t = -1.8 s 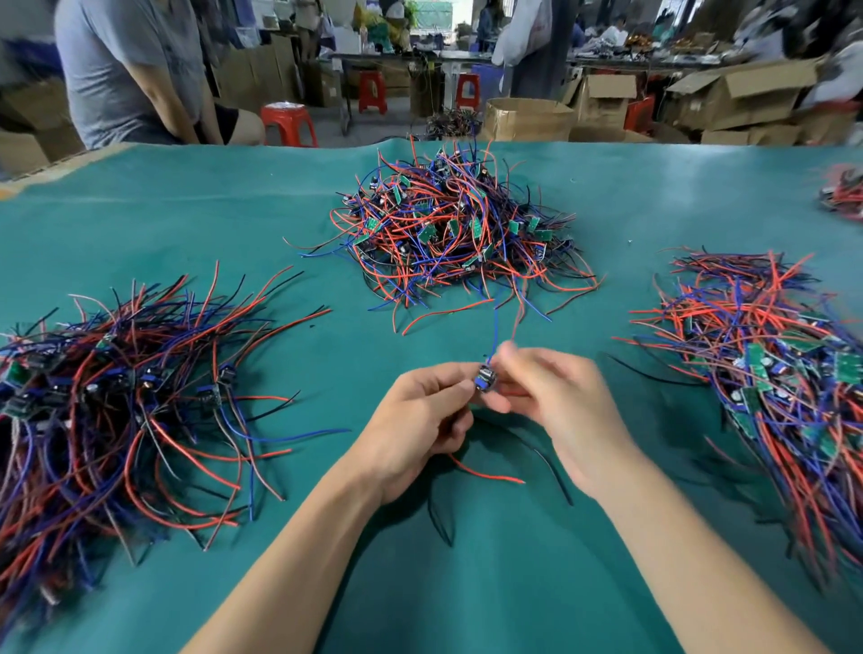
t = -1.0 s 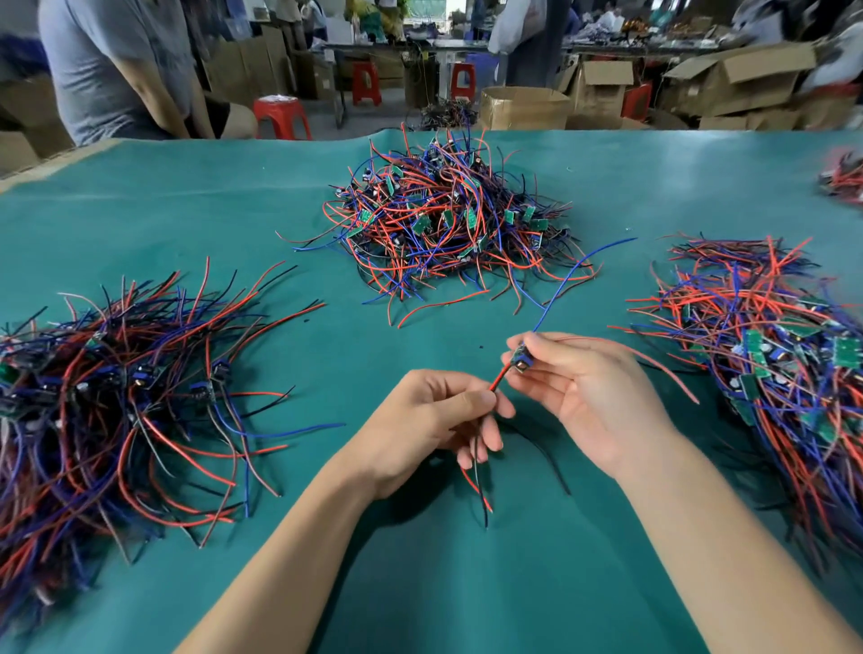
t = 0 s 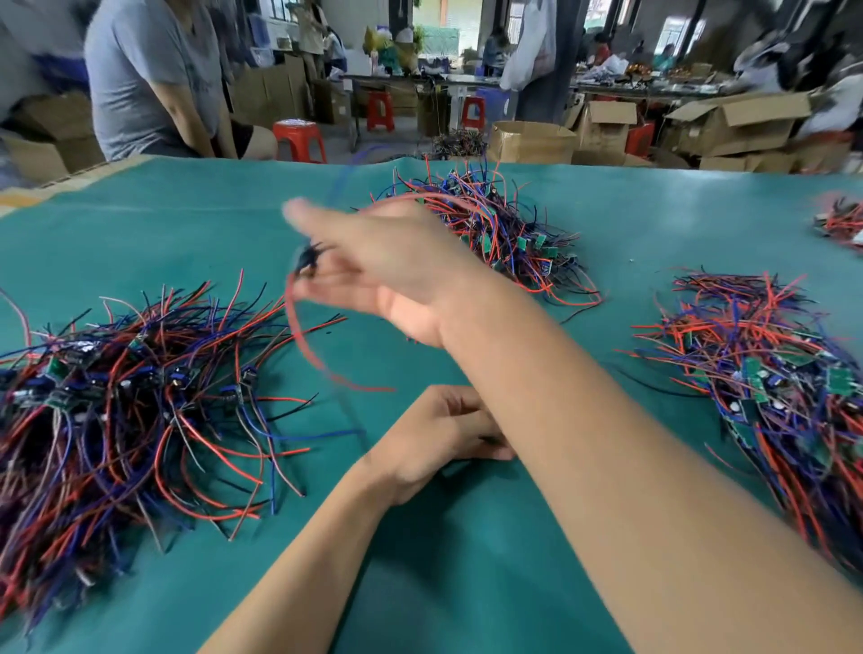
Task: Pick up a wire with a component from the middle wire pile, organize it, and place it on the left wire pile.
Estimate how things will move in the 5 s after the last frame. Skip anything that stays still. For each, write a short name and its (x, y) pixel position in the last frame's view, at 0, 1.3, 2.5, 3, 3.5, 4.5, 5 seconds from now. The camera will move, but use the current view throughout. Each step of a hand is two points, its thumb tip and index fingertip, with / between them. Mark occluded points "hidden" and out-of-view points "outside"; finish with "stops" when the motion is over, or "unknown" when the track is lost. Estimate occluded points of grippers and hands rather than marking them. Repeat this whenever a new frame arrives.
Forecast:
small circuit board with red, blue and black wires: hidden (559, 280) (487, 378) (493, 376) (494, 384) (494, 388) (491, 381)
left hand: (508, 439)/(528, 432) (502, 422)/(519, 425) (478, 370)/(508, 384) (501, 391)/(505, 394) (504, 410)/(509, 402) (499, 392)/(494, 418) (502, 385)/(500, 408)
right hand: (293, 230)/(314, 245) (559, 295)/(548, 268) (496, 372)/(502, 368) (492, 383)/(488, 355) (495, 378)/(494, 365) (520, 367)/(525, 372) (646, 336)/(653, 333)

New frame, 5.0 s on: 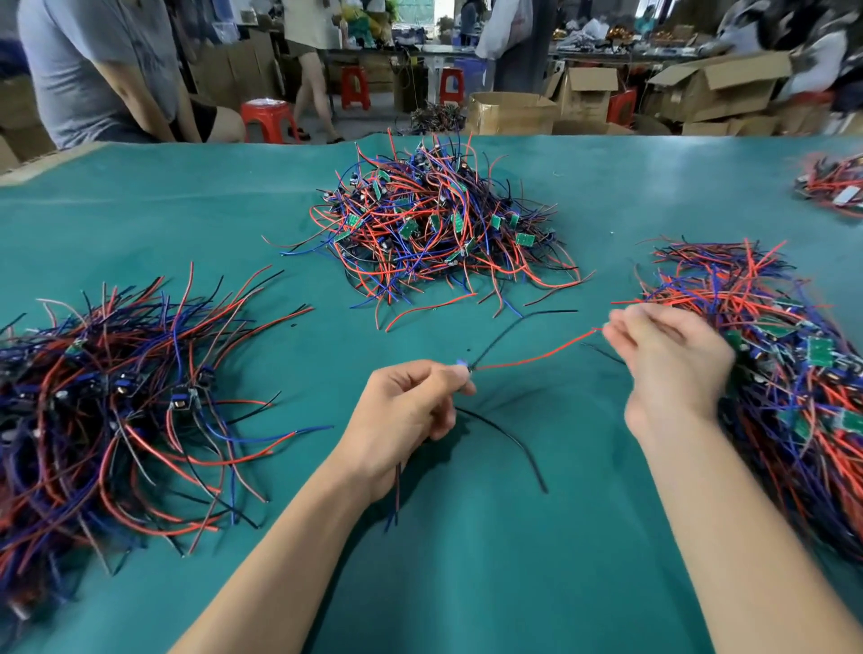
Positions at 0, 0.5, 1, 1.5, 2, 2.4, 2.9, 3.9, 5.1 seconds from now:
small circuit board with red, blue and black wires: (464, 368) (461, 363) (468, 372) (508, 347) (576, 205) (139, 347) hidden hidden hidden
small circuit board with red, blue and black wires: hidden hidden hidden hidden hidden hidden (524, 242) (443, 370) (461, 388)
left hand: (473, 373)/(472, 397) (459, 377)/(472, 389) (468, 382)/(481, 409) (480, 392)/(485, 422) (480, 410)/(482, 438) (459, 425)/(474, 423) (475, 401)/(484, 420) (437, 344)/(467, 358) (482, 399)/(475, 403)
right hand: (625, 312)/(631, 308) (465, 362)/(475, 346) (462, 370)/(474, 348) (509, 335)/(530, 326) (580, 186)/(607, 181) (158, 237)/(193, 247) (540, 257)/(519, 257) (463, 394)/(437, 397) (465, 379)/(459, 377)

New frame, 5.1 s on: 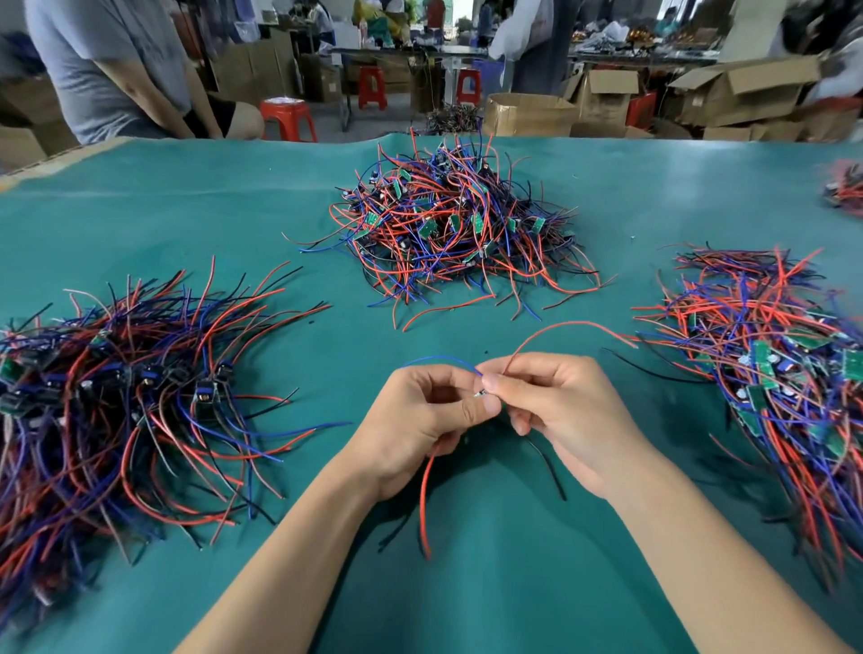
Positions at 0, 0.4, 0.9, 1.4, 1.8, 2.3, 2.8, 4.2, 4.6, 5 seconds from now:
small circuit board with red, blue and black wires: (480, 391) (484, 400) (492, 391) (496, 397) (507, 403) (477, 369) (475, 368) (289, 170) hidden hidden
left hand: (502, 403)/(494, 407) (505, 417)/(492, 384) (503, 402)/(495, 422) (507, 410)/(493, 428) (516, 415)/(498, 437) (467, 380)/(484, 371) (466, 371)/(472, 353) (502, 437)/(516, 464) (503, 426)/(517, 437) (496, 421)/(512, 430)
right hand: (485, 382)/(479, 380) (490, 400)/(479, 397) (497, 372)/(500, 376) (551, 343)/(555, 358) (602, 319)/(595, 336) (561, 355)/(588, 326) (489, 359)/(485, 370) (286, 151)/(286, 183) (385, 239)/(395, 249) (520, 295)/(507, 280)

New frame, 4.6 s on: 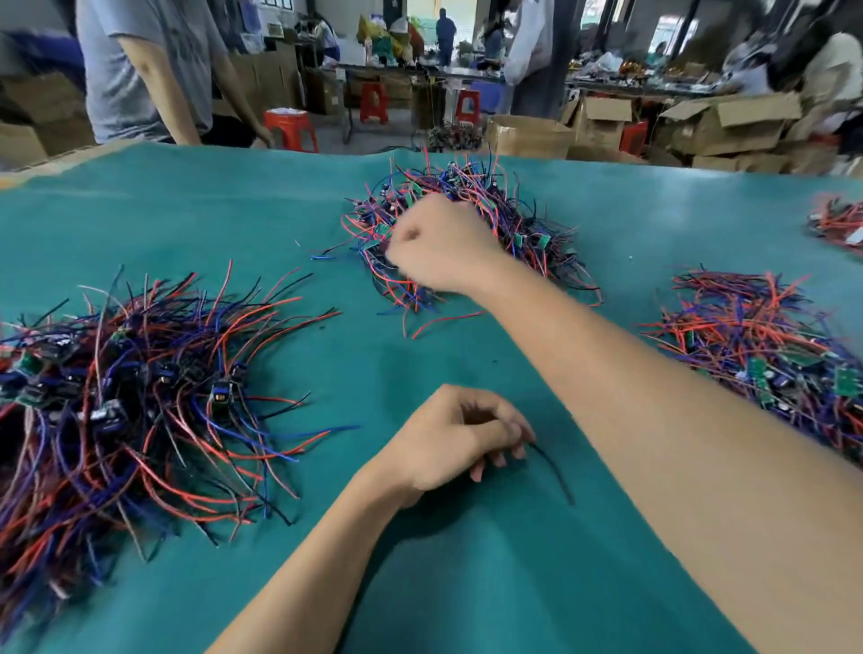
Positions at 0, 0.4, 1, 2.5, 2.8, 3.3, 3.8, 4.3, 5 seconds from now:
small circuit board with red, blue and black wires: hidden hidden (545, 311) (503, 365) (489, 374) (495, 380) (518, 415) (501, 390) (508, 377)
left hand: (512, 433)/(528, 444) (505, 429)/(521, 439) (496, 424)/(511, 420) (498, 400)/(510, 385) (496, 381)/(501, 391) (498, 386)/(509, 392) (525, 412)/(533, 439) (506, 412)/(525, 405) (517, 399)/(530, 439)
right hand: (401, 250)/(410, 260) (525, 308)/(512, 294) (554, 324)/(548, 309) (498, 375)/(499, 371) (506, 375)/(503, 391) (509, 363)/(505, 373) (579, 339)/(587, 353) (581, 342)/(565, 358) (504, 394)/(509, 387)

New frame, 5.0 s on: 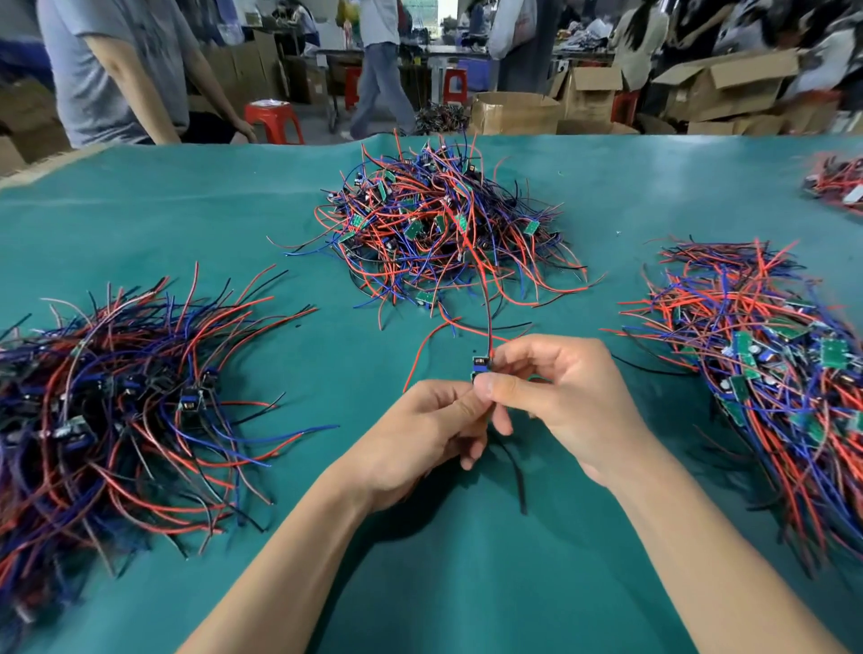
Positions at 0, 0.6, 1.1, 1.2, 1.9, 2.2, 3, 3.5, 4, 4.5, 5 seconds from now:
small circuit board with red, blue and black wires: (481, 367) (664, 233) (136, 349) hidden hidden hidden hidden hidden hidden hidden hidden
small circuit board with red, blue and black wires: (482, 379) (482, 379) (482, 379) (482, 379) (468, 377) (463, 370) (457, 366) (475, 358) (464, 367) (481, 386) (483, 384)
left hand: (492, 388)/(507, 429) (507, 420)/(518, 464) (484, 433)/(509, 440) (492, 417)/(509, 431) (457, 372)/(467, 373) (453, 369)/(452, 348) (460, 374)/(463, 368) (466, 381)/(473, 371) (470, 370)/(484, 384) (493, 391)/(497, 414) (490, 387)/(505, 406)
right hand: (477, 385)/(483, 377) (639, 242)/(655, 252) (191, 216)/(261, 276) (323, 276)/(359, 306) (489, 371)/(473, 365) (478, 361)/(467, 356) (464, 366)/(461, 356) (488, 356)/(492, 346) (469, 359)/(471, 350) (525, 334)/(526, 347) (607, 329)/(596, 333)

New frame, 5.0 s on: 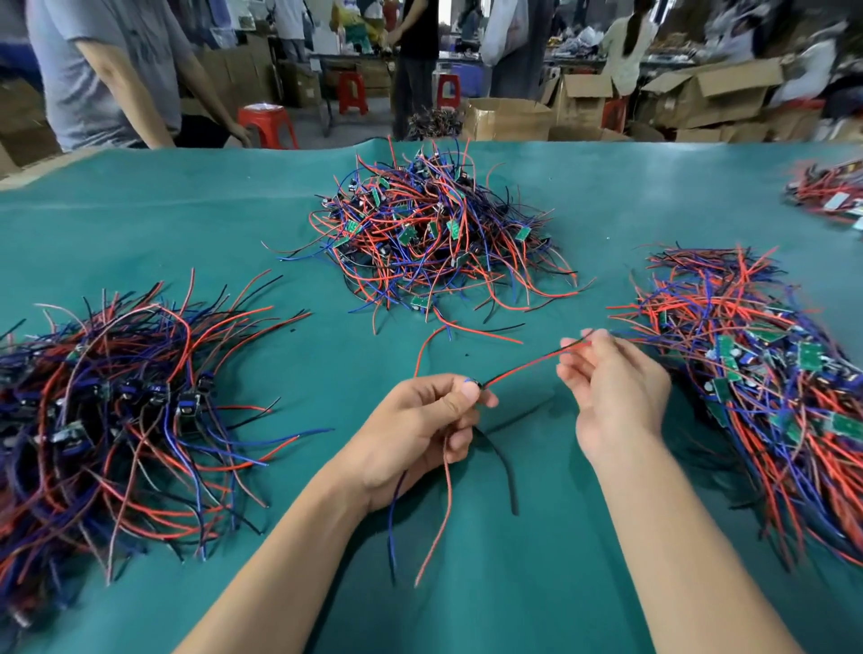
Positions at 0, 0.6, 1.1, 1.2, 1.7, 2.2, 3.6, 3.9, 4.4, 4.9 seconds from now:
small circuit board with red, blue and black wires: (475, 386) (465, 363) (533, 342) (562, 336) (143, 299) hidden hidden hidden hidden hidden
small circuit board with red, blue and black wires: hidden hidden hidden hidden hidden (428, 302) (472, 367) (475, 378) (505, 395) (468, 364)
left hand: (481, 388)/(496, 407) (457, 380)/(467, 404) (488, 419)/(498, 444) (485, 428)/(496, 451) (456, 441)/(484, 441) (468, 422)/(489, 425) (467, 378)/(479, 359) (462, 377)/(475, 395) (485, 399)/(493, 430) (463, 369)/(479, 400)
right hand: (594, 332)/(584, 335) (444, 369)/(444, 377) (520, 328)/(515, 343) (553, 320)/(549, 331) (105, 231)/(200, 311) (420, 307)/(423, 299) (465, 362)/(466, 363) (476, 359)/(483, 363) (564, 326)/(572, 332) (464, 351)/(460, 365)

